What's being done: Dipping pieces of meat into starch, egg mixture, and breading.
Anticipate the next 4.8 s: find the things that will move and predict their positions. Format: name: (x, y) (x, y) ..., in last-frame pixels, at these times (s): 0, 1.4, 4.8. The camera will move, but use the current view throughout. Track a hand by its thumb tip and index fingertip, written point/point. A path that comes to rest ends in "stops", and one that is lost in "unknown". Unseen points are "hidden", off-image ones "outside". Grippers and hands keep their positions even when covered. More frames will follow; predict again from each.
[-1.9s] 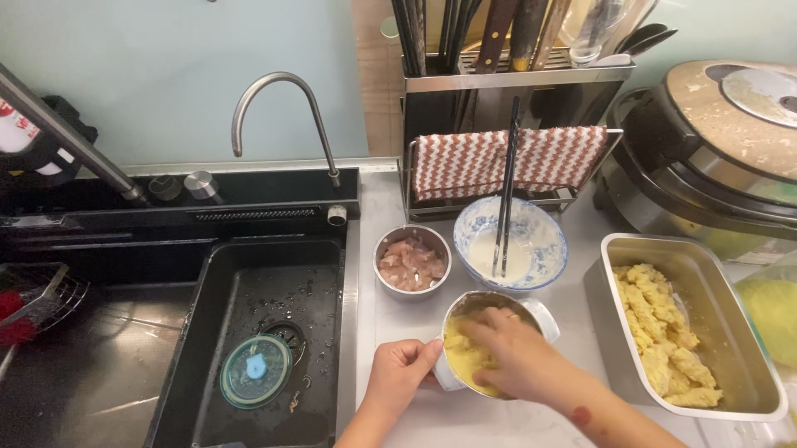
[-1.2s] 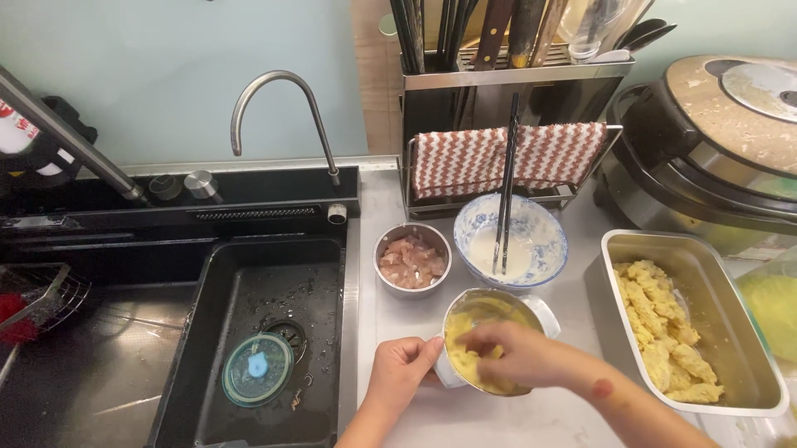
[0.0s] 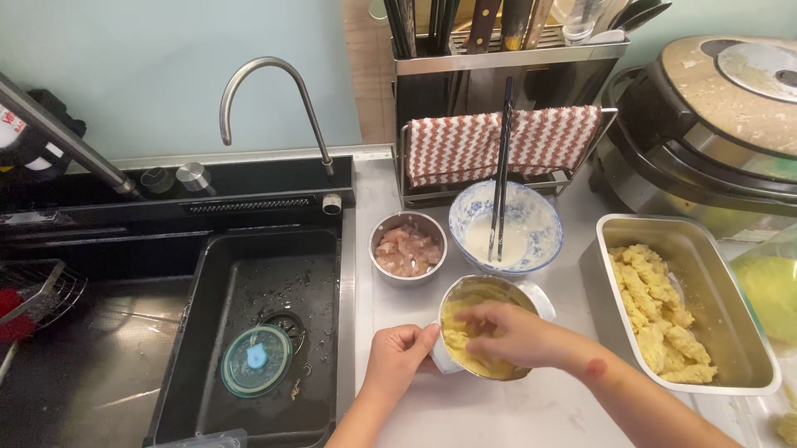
left hand: (434, 329)/(436, 353) (431, 332)/(434, 355) (535, 260)/(510, 204)

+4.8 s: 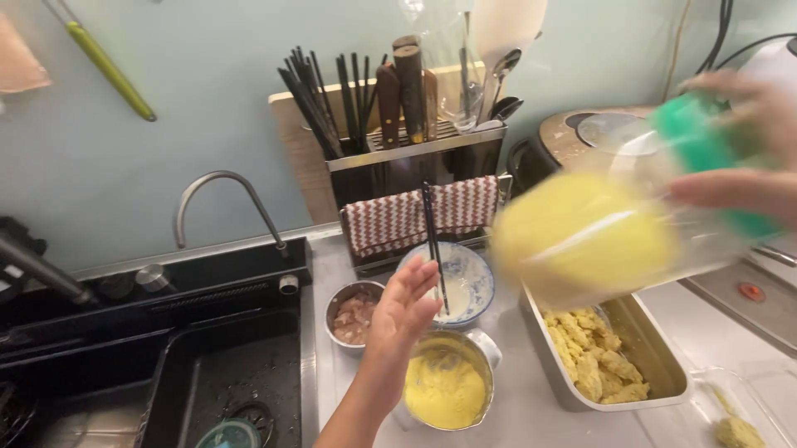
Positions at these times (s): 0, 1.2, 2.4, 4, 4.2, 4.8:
clear plastic jar of yellow breadcrumbs: hidden (359, 364) (380, 352) (520, 284) (636, 236) outside
green jar lid: hidden (488, 265) (503, 280) (668, 259) (697, 217) outside
left hand: (428, 301)/(420, 260) (292, 344)/(300, 330) (320, 336)/(306, 296) (427, 340)/(410, 290) (566, 256)/(499, 209) (526, 248)/(528, 230)

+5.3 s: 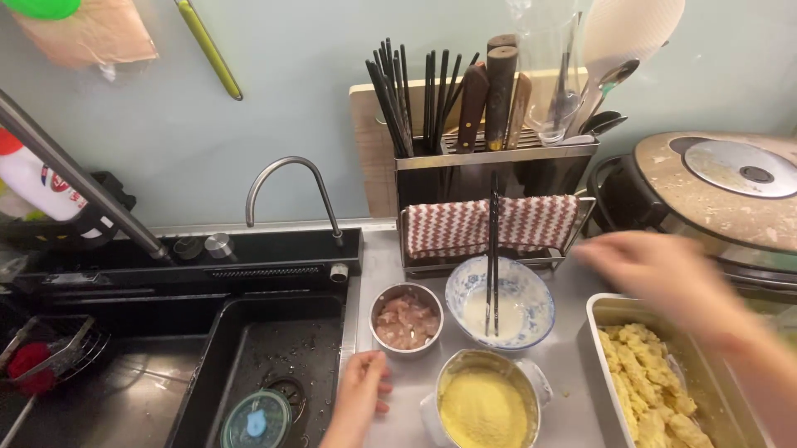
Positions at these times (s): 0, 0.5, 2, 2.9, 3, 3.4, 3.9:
pair of black chopsticks: (493, 254) (559, 276) (556, 264) (565, 297) (567, 290) (555, 318) (558, 312)
small piece of meat: hidden hidden (414, 286) (456, 324) (460, 320) (461, 310) (456, 316)
left hand: (382, 357)/(383, 359) (365, 359)/(351, 337) (413, 406)/(410, 400) (411, 405)/(407, 423) stops
right hand: (589, 256)/(595, 255) (511, 257)/(522, 285) (520, 238)/(504, 272) (536, 279)/(523, 304) (548, 265)/(531, 295) (509, 306)/(519, 315) (506, 306)/(511, 309)

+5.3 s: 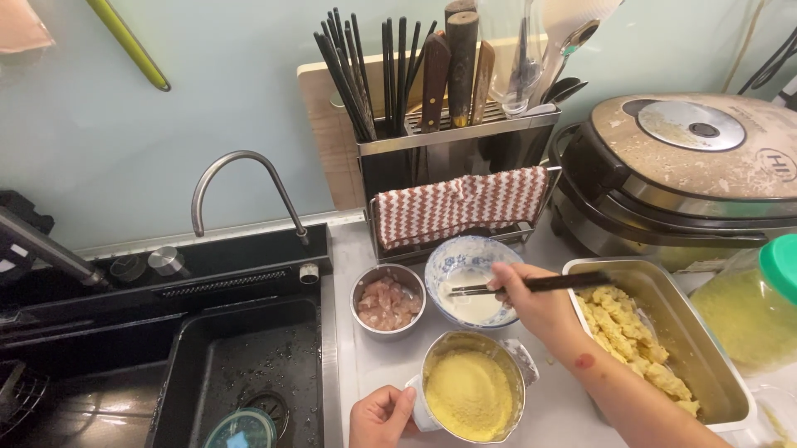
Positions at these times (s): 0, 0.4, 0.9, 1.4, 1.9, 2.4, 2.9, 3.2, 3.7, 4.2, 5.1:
pair of black chopsticks: (532, 284) (572, 272) (651, 272) (584, 330) (464, 229) stops
small piece of meat: (448, 292) (454, 270) (497, 265) (467, 362) (467, 362) (467, 362) hidden hidden hidden hidden (444, 377)
right hand: (495, 273)/(495, 289) (573, 245)/(550, 269) (648, 238)/(617, 266) (536, 316)/(530, 340) (448, 208)/(463, 247) (469, 398)/(471, 400) (462, 382)/(454, 353) (457, 384)/(445, 348) (457, 382)/(444, 352) (454, 389)/(442, 364) (451, 388)/(439, 368)

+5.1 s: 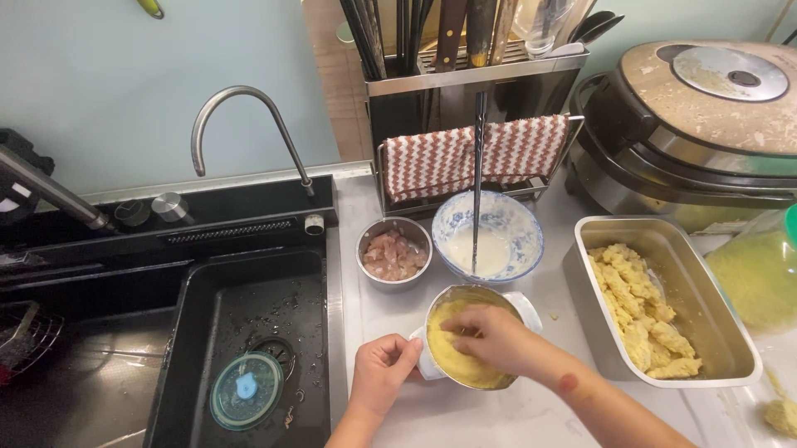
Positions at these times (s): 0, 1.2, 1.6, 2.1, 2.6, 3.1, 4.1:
pair of black chopsticks: (477, 183) (477, 183) (477, 183) (477, 183) (477, 183) (477, 183) (544, 180)
small piece of meat: (451, 333) (450, 335) (451, 332) (456, 340) (660, 275) hidden hidden
right hand: (457, 344)/(446, 324) (452, 340)/(443, 325) (457, 345)/(442, 318) (456, 359)/(442, 333) (645, 283)/(640, 261) (571, 312)/(563, 301) (519, 163)/(524, 198)

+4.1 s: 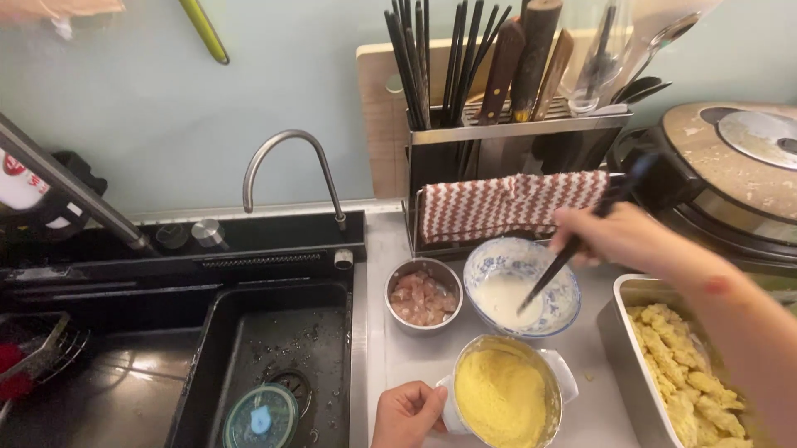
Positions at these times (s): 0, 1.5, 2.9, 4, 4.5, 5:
pair of black chopsticks: (583, 236) (500, 278) (630, 277) (624, 305) (622, 336) (607, 325)
small piece of meat: hidden hidden (508, 297) (498, 315) (516, 315) (510, 306)
left hand: (443, 392)/(442, 411) (438, 378)/(427, 370) (422, 374)/(419, 360) (428, 376)/(430, 371) stops
right hand: (556, 218)/(560, 251) (490, 261)/(479, 280) (588, 276)/(585, 278) (615, 278)/(589, 301) (582, 317)/(578, 319) (562, 318)/(561, 313)

